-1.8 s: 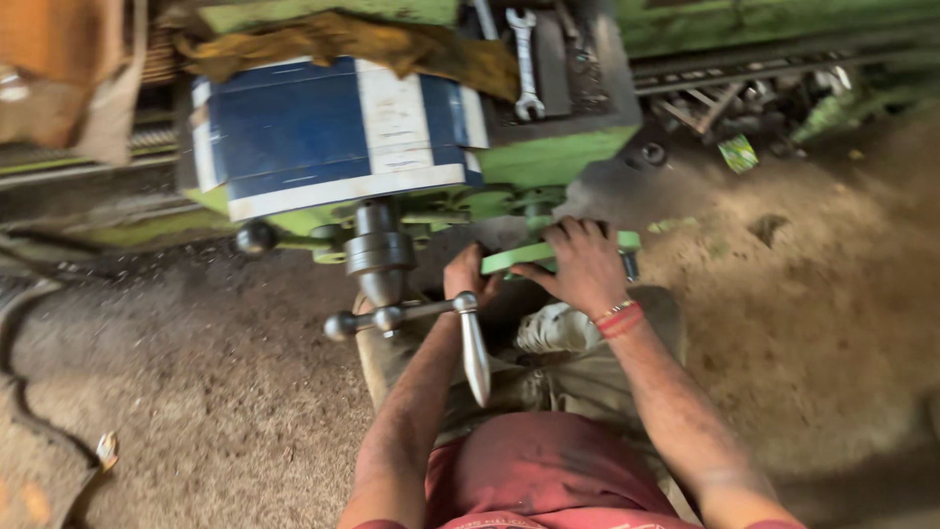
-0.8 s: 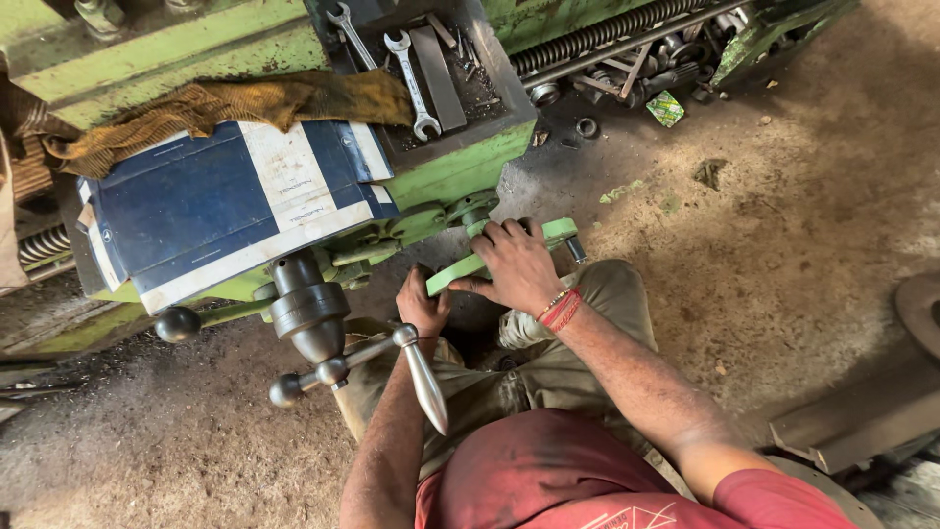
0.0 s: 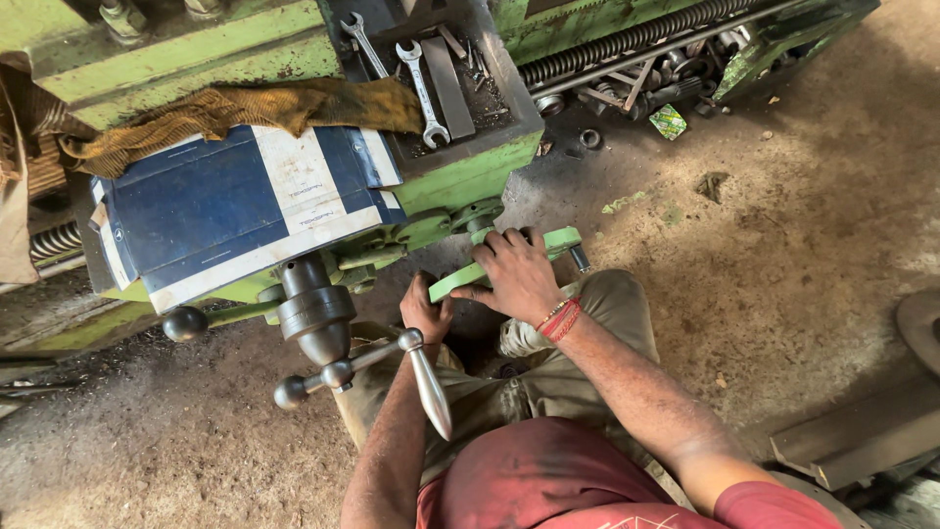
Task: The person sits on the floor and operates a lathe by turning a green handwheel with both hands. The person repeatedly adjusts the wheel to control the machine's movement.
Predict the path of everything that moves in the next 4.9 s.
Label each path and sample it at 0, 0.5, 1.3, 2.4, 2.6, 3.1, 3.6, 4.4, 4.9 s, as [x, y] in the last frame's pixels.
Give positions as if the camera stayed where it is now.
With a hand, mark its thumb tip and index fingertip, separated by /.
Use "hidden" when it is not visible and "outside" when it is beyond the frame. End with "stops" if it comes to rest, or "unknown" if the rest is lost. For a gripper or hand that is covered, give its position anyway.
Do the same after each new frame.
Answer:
left hand: [446, 288]/[434, 283] [447, 287]/[434, 284] [459, 294]/[438, 268] [481, 274]/[452, 260] [480, 274]/[453, 259] [478, 279]/[448, 264] [470, 283]/[447, 274] [475, 276]/[448, 267] [474, 275]/[447, 268]
right hand: [457, 299]/[481, 253] [454, 299]/[479, 254] [456, 290]/[483, 248] [498, 267]/[506, 230] [507, 256]/[520, 227] [503, 268]/[521, 232] [494, 278]/[514, 239] [498, 268]/[514, 232] [496, 268]/[512, 230]

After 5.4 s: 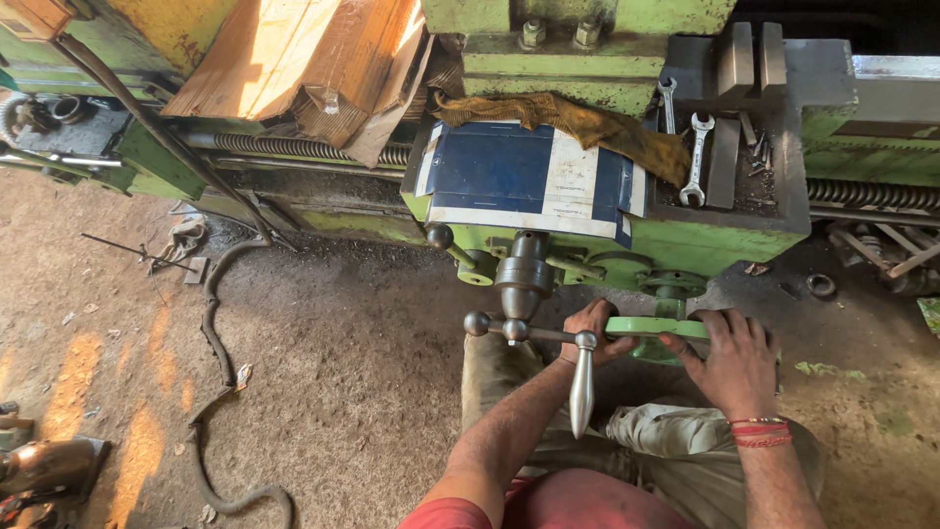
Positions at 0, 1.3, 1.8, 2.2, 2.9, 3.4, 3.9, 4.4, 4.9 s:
green lathe handwheel: [689, 331] [687, 330] [686, 330] [683, 335] [668, 341] stops
left hand: [635, 338]/[612, 318] [630, 333]/[608, 315] [630, 331]/[607, 316] [620, 339]/[603, 316] [603, 337]/[591, 324] stops
right hand: [664, 341]/[701, 317] [656, 340]/[694, 315] [652, 340]/[692, 315] [646, 339]/[684, 318] [631, 343]/[673, 319] [625, 346]/[668, 323] [622, 348]/[663, 325] stops

